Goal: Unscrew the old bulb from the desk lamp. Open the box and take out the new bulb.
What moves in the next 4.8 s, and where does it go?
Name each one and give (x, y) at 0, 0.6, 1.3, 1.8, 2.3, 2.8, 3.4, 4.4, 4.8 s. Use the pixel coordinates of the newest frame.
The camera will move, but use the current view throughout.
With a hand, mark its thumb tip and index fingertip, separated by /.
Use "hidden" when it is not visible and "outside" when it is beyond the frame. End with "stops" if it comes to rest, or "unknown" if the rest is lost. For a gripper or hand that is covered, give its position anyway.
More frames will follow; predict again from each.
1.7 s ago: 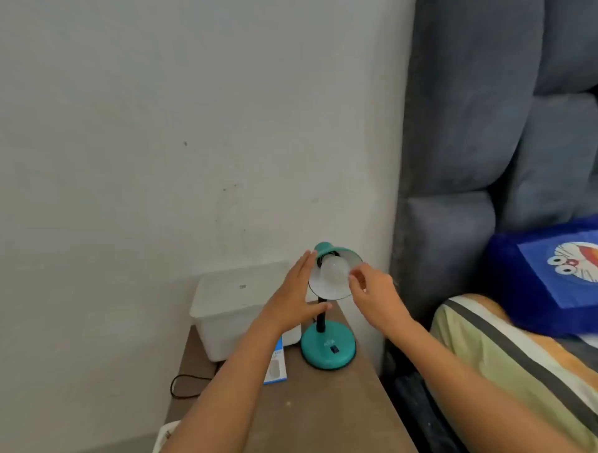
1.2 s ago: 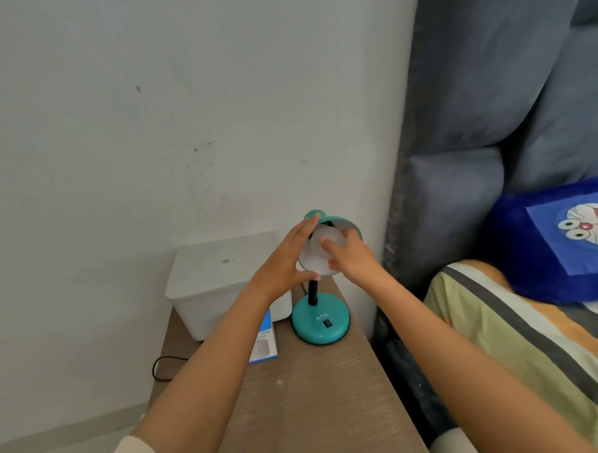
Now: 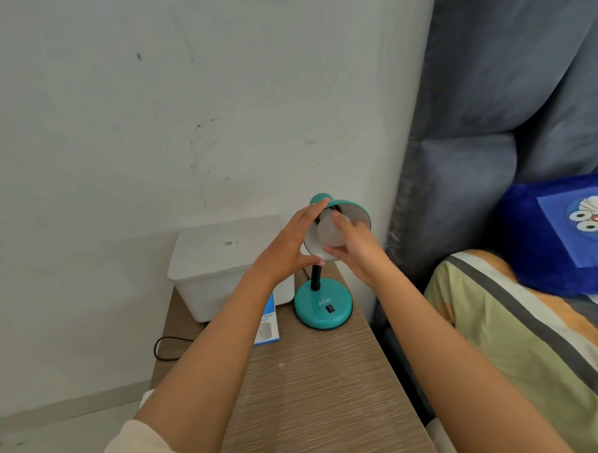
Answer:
white light bulb: (331, 230) (331, 229) (337, 231) (340, 288) (293, 330) (281, 332) stops
blue and white bulb carton: (268, 321) (268, 321) (268, 321) (268, 321) (258, 311) (258, 313) (256, 319) (261, 327) (257, 329)
left hand: (325, 261)/(326, 200) (325, 262)/(326, 199) (328, 260)/(327, 198) (299, 259)/(292, 215) (276, 312)/(234, 291) (274, 313)/(243, 291) (272, 325)/(245, 297) (274, 336)/(238, 302) (272, 333)/(236, 303)
right hand: (332, 213)/(334, 217) (328, 213)/(327, 216) (329, 222)/(337, 223) (328, 285)/(339, 268) (287, 342)/(303, 315) (287, 319)/(296, 295) (253, 316)/(252, 299) (255, 268)/(266, 265) (258, 295)/(262, 286)

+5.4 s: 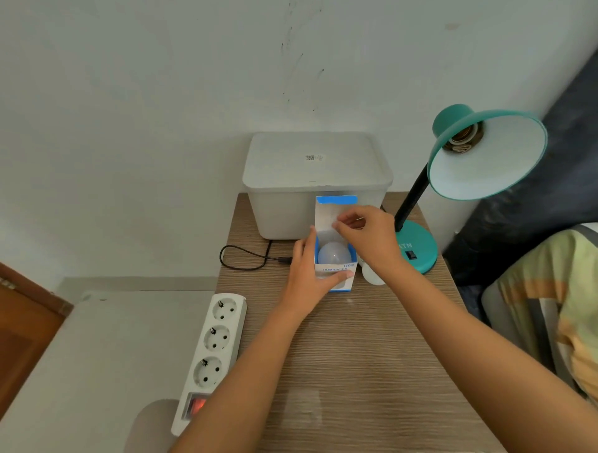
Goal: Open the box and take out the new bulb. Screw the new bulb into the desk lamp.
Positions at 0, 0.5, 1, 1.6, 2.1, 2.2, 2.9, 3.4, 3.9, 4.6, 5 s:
white light bulb: (335, 254) (334, 251) (352, 238) (361, 247) (395, 228) (385, 228) (381, 233) (368, 239) (370, 241) (417, 242) (498, 158)
blue and white bulb carton: (335, 262) (336, 264) (340, 261) (337, 260) (338, 259) (338, 258) (338, 259) (337, 258) (337, 257) (358, 272) (358, 272)
left hand: (350, 270)/(311, 224) (350, 270)/(313, 223) (356, 266)/(317, 222) (353, 267)/(314, 221) (353, 265)/(317, 222) (353, 264)/(317, 222) (355, 271)/(323, 228) (353, 269)/(315, 223) (349, 267)/(317, 221) (367, 258)/(335, 199) (454, 215)/(470, 108)
right hand: (334, 223)/(337, 220) (327, 257)/(346, 250) (337, 241)/(346, 223) (347, 253)/(355, 236) (381, 223)/(389, 216) (371, 222)/(381, 215) (363, 232)/(378, 219) (353, 247)/(368, 222) (348, 247)/(371, 227) (392, 247)/(411, 222) (475, 169)/(501, 133)

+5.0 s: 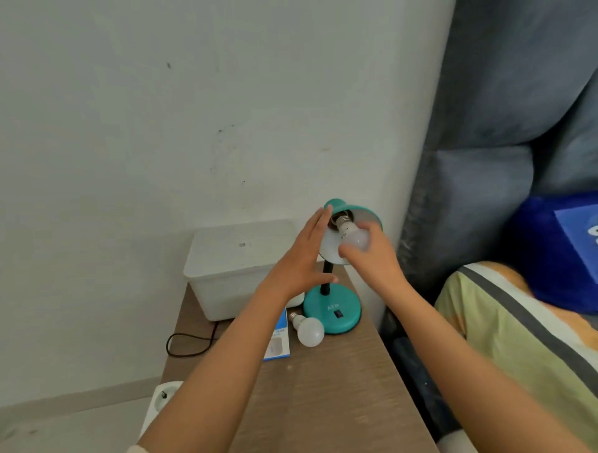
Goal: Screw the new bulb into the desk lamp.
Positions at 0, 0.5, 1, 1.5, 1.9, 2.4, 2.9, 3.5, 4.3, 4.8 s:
left hand: (340, 278)/(328, 206) (341, 262)/(335, 206) (340, 264)/(334, 208) stops
right hand: (339, 245)/(354, 218) (334, 236)/(355, 220) (335, 225)/(352, 225) (336, 228)/(354, 227) (336, 224)/(360, 218) (338, 222)/(355, 224) (338, 230)/(360, 219) (335, 231)/(360, 217) stops

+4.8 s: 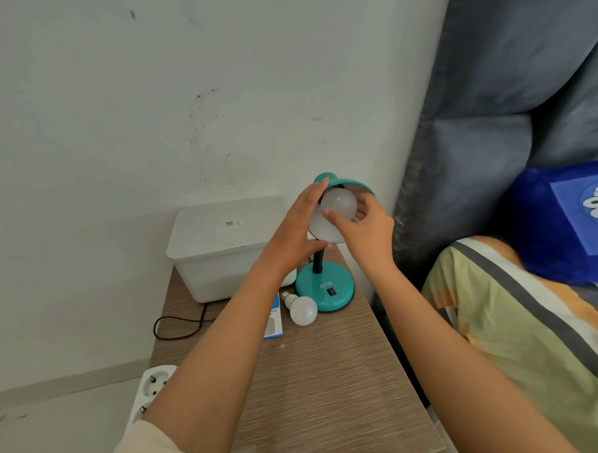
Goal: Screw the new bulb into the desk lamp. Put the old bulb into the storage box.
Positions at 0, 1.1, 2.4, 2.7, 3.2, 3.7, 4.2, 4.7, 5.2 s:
white storage box lid: (230, 224) (230, 224) (234, 225) (235, 223) (231, 212) (202, 213) (246, 339) (285, 400) (284, 393)
left hand: (332, 244)/(324, 181) (320, 240)/(326, 177) (190, 236)/(180, 227) (188, 234)/(183, 224) (182, 220)/(169, 207) (135, 228)/(118, 208) (173, 391)/(144, 363) (224, 442)/(191, 419) (225, 433)/(199, 410)
right hand: (326, 209)/(349, 189) (340, 216)/(350, 194) (274, 218)/(292, 207) (278, 214)/(289, 206) (273, 207)/(291, 195) (256, 209)/(278, 191) (317, 360)/(338, 324) (344, 422)/(360, 391) (339, 404)/(354, 376)

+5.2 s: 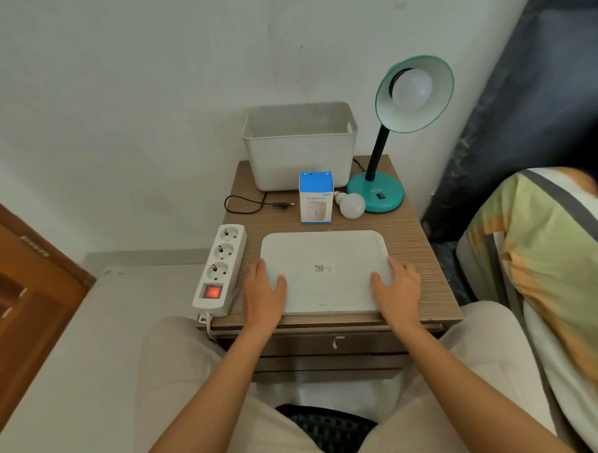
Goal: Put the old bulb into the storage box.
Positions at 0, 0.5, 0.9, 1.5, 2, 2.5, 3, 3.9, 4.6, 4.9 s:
white light bulb: (350, 205) (350, 205) (345, 201) (349, 164) (316, 110) (307, 122) stops
white storage box lid: (325, 271) (329, 279) (329, 279) (329, 279) (329, 279) (329, 279) (329, 279) (326, 271) (326, 270) (322, 234)
left hand: (280, 274)/(260, 258) (272, 163)/(258, 155) (288, 139)/(243, 122) (287, 136)/(242, 120) (287, 133)/(243, 120) (285, 132)/(244, 119) (284, 134)/(243, 120) (298, 266)/(262, 246) (299, 273)/(258, 250) (291, 240)/(250, 215)
right hand: (374, 272)/(391, 257) (362, 210)/(376, 196) (338, 207)/(348, 192) (339, 169)/(352, 154) (307, 117)/(314, 111) (305, 131)/(310, 111) (313, 122)/(314, 106) (367, 248)/(384, 231) (374, 270)/(391, 251) (376, 229)/(394, 207)

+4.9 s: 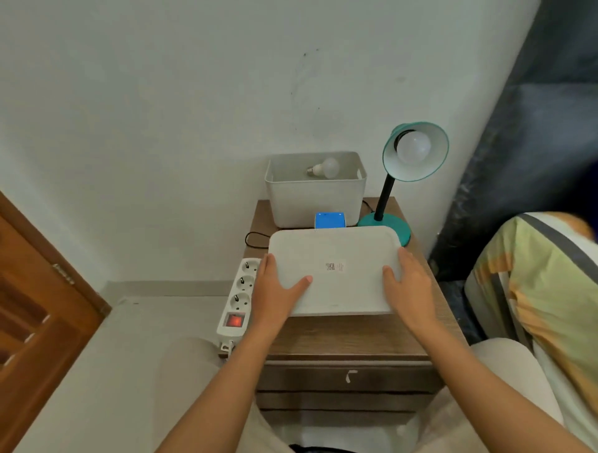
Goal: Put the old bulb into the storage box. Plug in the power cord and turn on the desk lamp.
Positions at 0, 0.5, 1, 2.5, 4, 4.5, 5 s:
white storage box lid: (335, 269) (316, 178) (315, 168) stops
black power plug with cord: (298, 241) (298, 241) (298, 241) (290, 240) (249, 266) stops
left hand: (309, 273)/(272, 250) (294, 178)/(267, 164) (295, 166)/(278, 166) (267, 265)/(249, 265) (260, 283)/(236, 263) (251, 261)/(234, 248) (379, 210)/(370, 202)
right hand: (386, 265)/(401, 246) (359, 172)/(365, 164) (353, 160)/(355, 165) (289, 240)/(287, 229) (248, 267)/(247, 263) (266, 240)/(269, 236) (396, 220)/(402, 219)

